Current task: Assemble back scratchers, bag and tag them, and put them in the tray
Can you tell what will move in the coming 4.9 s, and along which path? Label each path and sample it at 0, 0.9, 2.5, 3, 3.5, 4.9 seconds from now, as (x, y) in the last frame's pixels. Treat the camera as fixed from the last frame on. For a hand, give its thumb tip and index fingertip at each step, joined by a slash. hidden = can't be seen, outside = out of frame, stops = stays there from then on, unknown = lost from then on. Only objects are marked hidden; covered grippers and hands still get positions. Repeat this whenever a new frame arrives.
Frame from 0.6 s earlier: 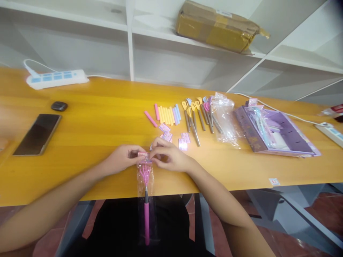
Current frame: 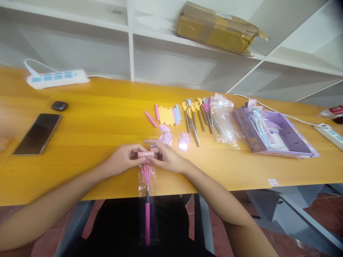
bagged pink back scratcher with tag: (147, 196) (147, 198) (145, 191) (287, 101) (260, 121) (268, 120)
left hand: (149, 160)/(149, 157) (148, 162)/(149, 158) (142, 166)/(141, 156) (144, 152)/(149, 153) (146, 154)/(147, 156) (138, 122)/(147, 117)
right hand: (148, 159)/(143, 144) (152, 161)/(142, 146) (143, 224)/(145, 202) (269, 112)/(278, 106) (266, 122)/(264, 122) (208, 111)/(209, 113)

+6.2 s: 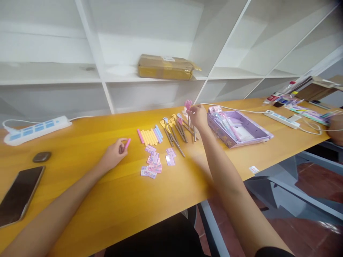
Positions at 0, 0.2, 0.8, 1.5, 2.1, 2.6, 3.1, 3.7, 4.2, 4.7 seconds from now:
pink handle grip: (128, 144) (129, 134) (110, 99) (106, 91) (94, 88) (82, 85) (85, 87) (82, 89) (82, 93) (82, 95)
telescopic back scratcher with pink claw: (189, 114) (189, 99) (178, 90) (166, 86) (163, 86) (153, 90) (157, 87) (157, 89) (161, 91) (163, 91)
left hand: (126, 151)/(127, 142) (127, 138)/(130, 133) (93, 100)/(104, 102) (90, 91)/(102, 92) unknown
right hand: (188, 111)/(188, 112) (189, 94)/(190, 98) (200, 71)/(191, 80) (188, 74)/(176, 84) (185, 77)/(174, 86) (176, 81)/(164, 90) (182, 80)/(170, 88) (183, 83)/(171, 91) (191, 81)/(173, 91) (192, 82)/(173, 91)

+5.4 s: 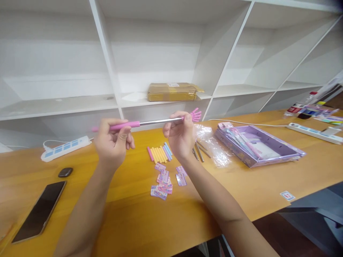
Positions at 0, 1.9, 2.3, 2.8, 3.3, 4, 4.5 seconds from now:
pink handle grip: (116, 126) (120, 130) (121, 128) (123, 133) (123, 136) (133, 129) (141, 132)
telescopic back scratcher with pink claw: (168, 120) (158, 130) (160, 131) (163, 133) (163, 135) (165, 125) (159, 128)
left hand: (129, 126)/(126, 125) (120, 125)/(126, 130) (132, 128)/(126, 134) (131, 130)/(132, 138) (132, 133)/(135, 138) (138, 132)/(134, 137) (144, 139)/(145, 128)
right hand: (190, 112)/(172, 119) (168, 120)/(152, 130) (168, 122)/(151, 131) (172, 123)/(155, 136) (169, 125)/(153, 138) (176, 113)/(151, 124) (163, 116)/(147, 127)

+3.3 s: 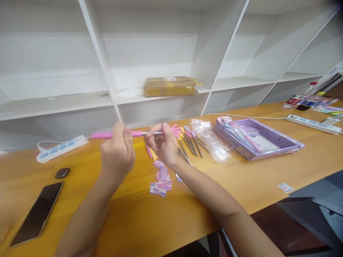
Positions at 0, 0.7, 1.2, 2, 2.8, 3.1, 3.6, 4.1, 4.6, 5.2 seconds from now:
pink handle grip: (116, 135) (128, 127) (136, 130) hidden hidden hidden hidden hidden (107, 152) hidden
telescopic back scratcher with pink claw: (159, 133) (161, 121) (155, 125) (152, 124) (167, 114) (169, 115) (169, 115) (157, 125) (151, 139) (153, 136)
left hand: (126, 131)/(130, 137) (134, 130)/(129, 135) (140, 138)/(141, 126) (117, 137)/(121, 142) (72, 132)/(69, 138) (79, 133)/(71, 140) (80, 135)/(86, 139) (117, 142)/(123, 146) (129, 147)/(133, 148) (132, 143)/(136, 148)
right hand: (165, 122)/(148, 136) (172, 108)/(146, 121) (159, 113)/(142, 124) (180, 102)/(158, 110) (263, 84)/(232, 92) (255, 87)/(237, 90) (259, 84)/(234, 91) (193, 103)/(163, 109) (163, 124)/(137, 136) (165, 124)/(143, 130)

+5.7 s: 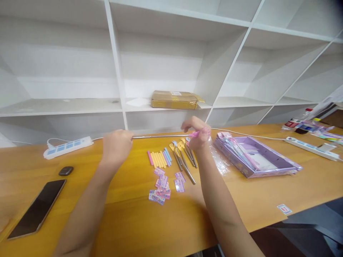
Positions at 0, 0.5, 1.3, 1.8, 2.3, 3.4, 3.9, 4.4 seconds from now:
pink handle grip: hidden hidden hidden hidden hidden (114, 150) (99, 138) (85, 126)
telescopic back scratcher with pink claw: (167, 136) (161, 126) (161, 125) (152, 126) (158, 125) (156, 142) (158, 141) (158, 124)
left hand: (124, 140)/(127, 145) (84, 130)/(80, 135) (74, 131)/(69, 135) unknown
right hand: (206, 127)/(181, 133) (252, 115)/(224, 125) (258, 111)/(235, 119) (262, 109)/(234, 123) (239, 105)/(209, 115) (167, 131)/(147, 143) (168, 130)/(152, 143) (241, 108)/(218, 119)

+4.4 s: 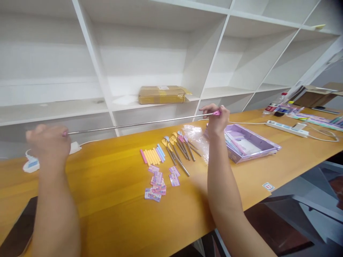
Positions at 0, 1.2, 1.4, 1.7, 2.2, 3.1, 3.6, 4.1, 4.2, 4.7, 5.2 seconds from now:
pink handle grip: (65, 133) (74, 135) (78, 135) (86, 134) (118, 156) (112, 157) (114, 157) hidden hidden hidden hidden
telescopic back scratcher with pink claw: (145, 123) (148, 124) (150, 124) (154, 124) (149, 144) (133, 148) (136, 149) (132, 146) (125, 142) (146, 133) hidden
clear plastic bag: hidden hidden hidden hidden hidden hidden (206, 142) (209, 137) (210, 132) (171, 111) (158, 140)
left hand: (65, 133)/(69, 140) (70, 135)/(73, 142) (73, 136)/(77, 142) (84, 135)/(87, 141) (131, 149)/(134, 151) (126, 153)/(127, 155) (129, 153)/(130, 155) (128, 150)/(127, 154) (123, 147)/(123, 148) (148, 145)/(151, 147) unknown
right hand: (224, 99)/(204, 111) (217, 105)/(204, 112) (219, 104)/(206, 112) (222, 103)/(209, 112) unknown

